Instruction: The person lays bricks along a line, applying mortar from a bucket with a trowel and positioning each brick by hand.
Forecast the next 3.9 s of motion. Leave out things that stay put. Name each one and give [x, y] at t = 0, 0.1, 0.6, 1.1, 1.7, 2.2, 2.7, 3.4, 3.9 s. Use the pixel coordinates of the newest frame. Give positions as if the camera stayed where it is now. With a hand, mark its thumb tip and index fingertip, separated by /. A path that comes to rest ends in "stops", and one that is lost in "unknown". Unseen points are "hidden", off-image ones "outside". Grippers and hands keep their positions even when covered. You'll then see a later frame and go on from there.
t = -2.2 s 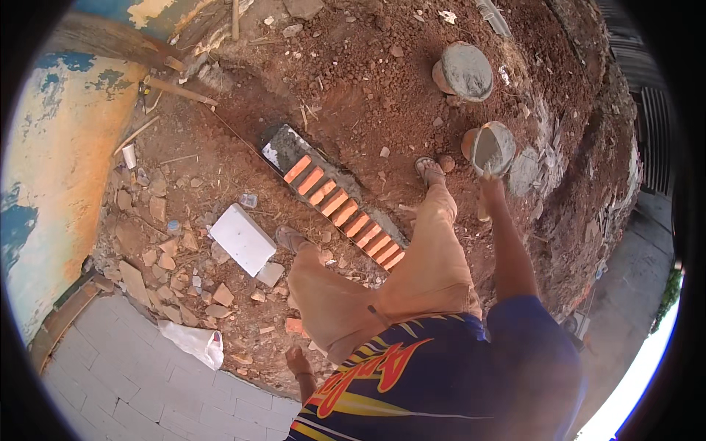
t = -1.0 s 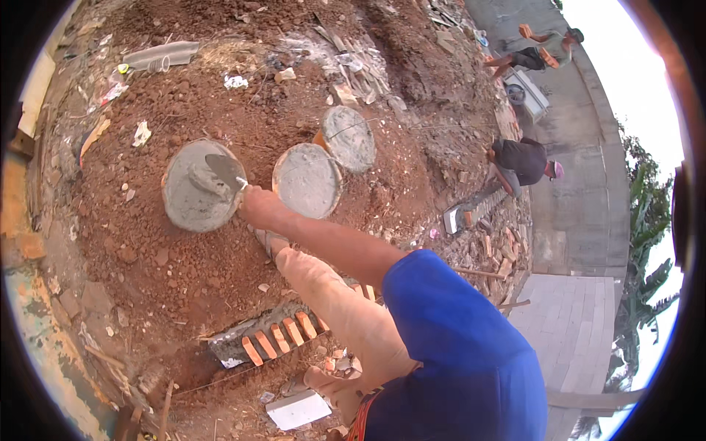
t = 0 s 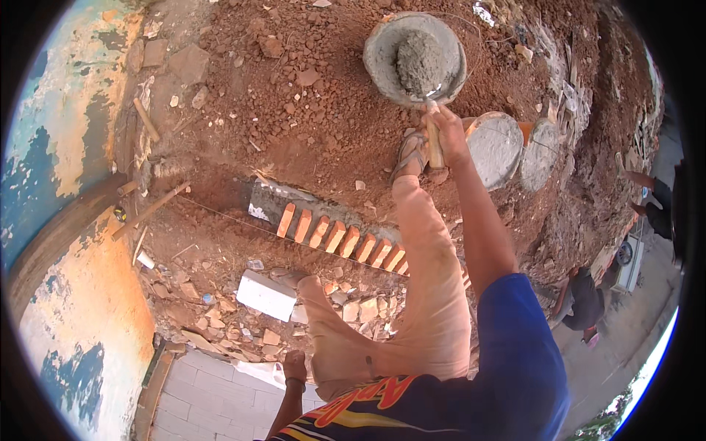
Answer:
steel trowel with wooden handle: [425, 88] [433, 96] [324, 193] [278, 229] [278, 214] [279, 207] [363, 163] [435, 80] [433, 108]
left hand: [302, 353]/[301, 351] [302, 349]/[301, 347] [329, 334]/[319, 335] [316, 349]/[306, 345] [308, 349]/[300, 346] [310, 348]/[301, 345] [309, 331]/[306, 331] [318, 310]/[313, 314] [316, 314]/[310, 319]
right hand: [437, 113]/[428, 109] [441, 125]/[433, 120] [342, 208]/[339, 204] [286, 229]/[288, 233] [288, 219]/[293, 211] [290, 208]/[293, 198] [380, 199]/[389, 190] [438, 91]/[436, 94] [447, 137]/[436, 140]

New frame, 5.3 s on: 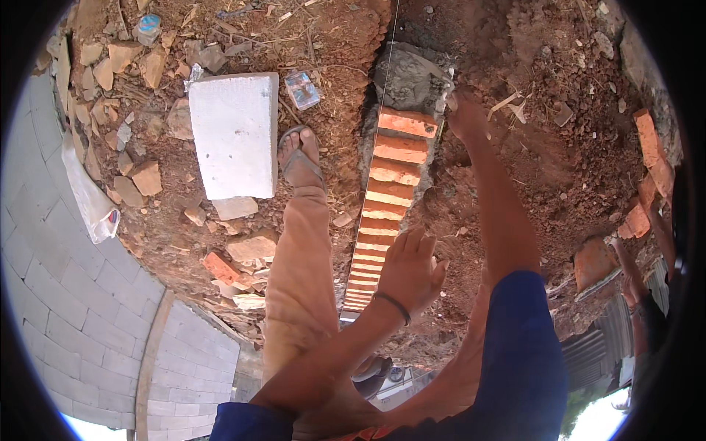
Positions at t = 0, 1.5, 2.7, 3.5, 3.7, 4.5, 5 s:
steel trowel with wooden handle: [428, 86] [426, 157] [329, 166] [290, 157] [268, 162] [259, 179] [278, 180]
red clay brick: hidden [602, 194] [419, 98] stops
left hand: [443, 263]/[430, 235] [435, 198]/[427, 197] [361, 207]/[368, 206] [327, 202]/[327, 189] [300, 209]/[308, 200] [286, 233]/[301, 222] [311, 238]/[315, 221]
right hand: [454, 114]/[455, 93] [620, 201]/[604, 162] [416, 105]/[412, 85] stops

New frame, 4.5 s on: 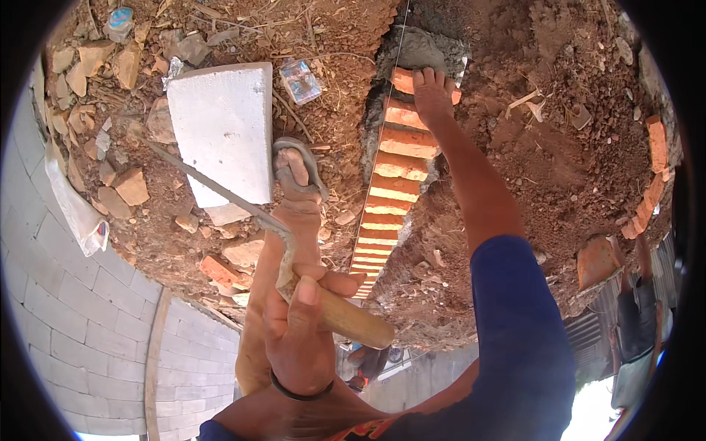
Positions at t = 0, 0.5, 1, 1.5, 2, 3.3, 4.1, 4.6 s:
steel trowel with wooden handle: [259, 215] [282, 209] [405, 162] [446, 151] [452, 162] [357, 169] [324, 176] [302, 131]
red clay brick: [656, 143] [656, 143] [656, 143] [656, 143] [661, 146] [432, 53] stops
left hand: [302, 283]/[316, 262] [329, 277]/[329, 252] [428, 214]/[421, 212] [454, 192]/[446, 188] [457, 205]/[452, 201] [403, 229]/[401, 224] [386, 258]/[373, 226] [360, 195]/[343, 168]
right hand: [426, 96]/[420, 76] [422, 93]/[417, 74] [515, 181]/[530, 166] [652, 187]/[657, 192] unknown

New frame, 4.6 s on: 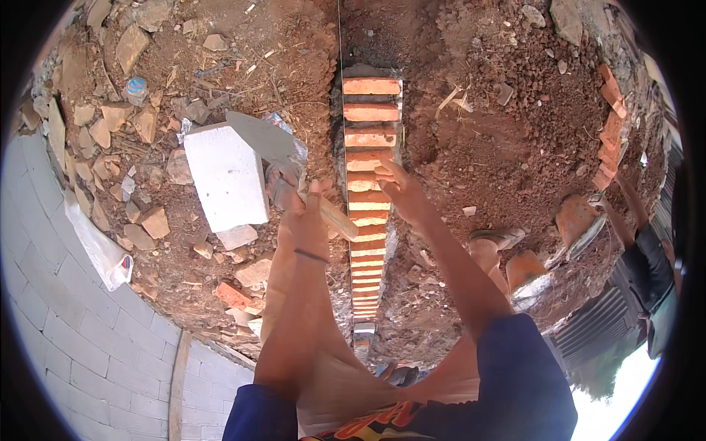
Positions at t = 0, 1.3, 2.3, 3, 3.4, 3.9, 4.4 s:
steel trowel with wooden handle: [282, 157] [436, 139] [431, 104] [431, 76] [435, 224] [410, 253] [433, 160]
left hand: [324, 191]/[313, 178] [355, 112]/[358, 96] [353, 85]/[358, 71] [356, 87]/[363, 78] [339, 43]/[358, 20] [473, 251]/[488, 247] [368, 142]/[374, 136]
right hand: [381, 180]/[386, 157] [396, 128]/[408, 122] [389, 111]/[403, 107] [391, 93]/[403, 88] [400, 228]/[403, 226] [388, 237]/[391, 234] [410, 156]/[419, 152]

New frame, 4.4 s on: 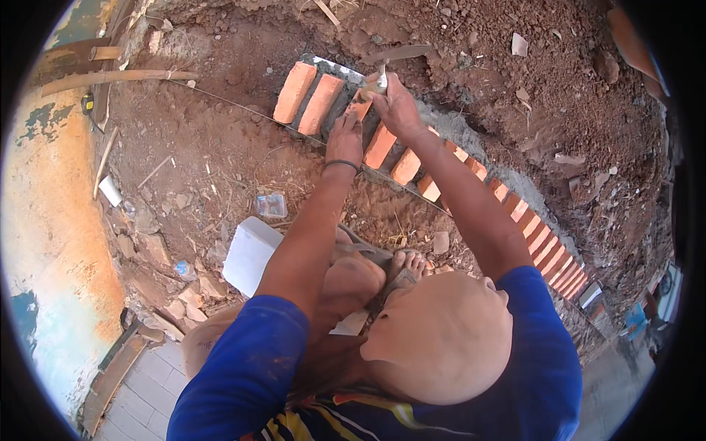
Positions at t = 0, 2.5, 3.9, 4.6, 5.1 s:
steel trowel with wooden handle: [392, 62] outside hidden hidden hidden
right hand: [368, 90]/[373, 77] outside unknown

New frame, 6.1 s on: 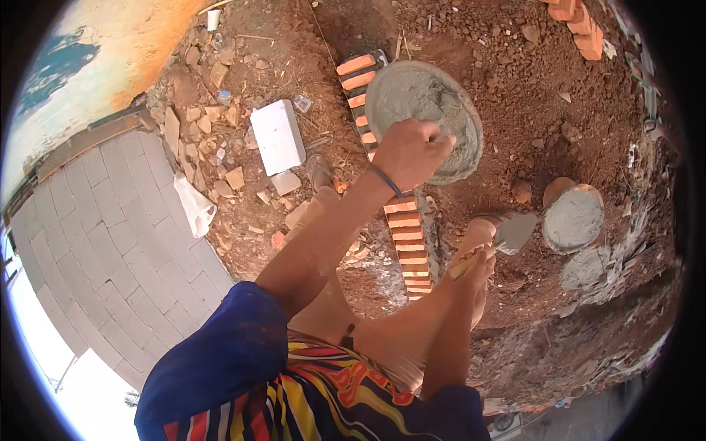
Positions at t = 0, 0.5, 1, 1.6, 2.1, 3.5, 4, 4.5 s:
steel trowel with wooden handle: [507, 237] [435, 221] [326, 121] [322, 126] [315, 138] [327, 116] [320, 137] [372, 111]
orange mortar bucket: [424, 121] [310, 133] [307, 124] [315, 127] [316, 130] [332, 125] [319, 128] [313, 125]
left hand: [453, 144]/[427, 155] [307, 137]/[304, 147] [283, 111]/[282, 125] [285, 105]/[285, 119] [278, 113]/[276, 120] [309, 154]/[312, 152] [299, 154]/[308, 153] [327, 168]/[323, 158]
right hand: [484, 251]/[487, 246] [415, 253]/[419, 249] [332, 152]/[340, 138] [324, 148]/[329, 146] [326, 155]/[331, 153] [334, 135]/[339, 125] [334, 149]/[340, 145] [371, 141]/[378, 130]

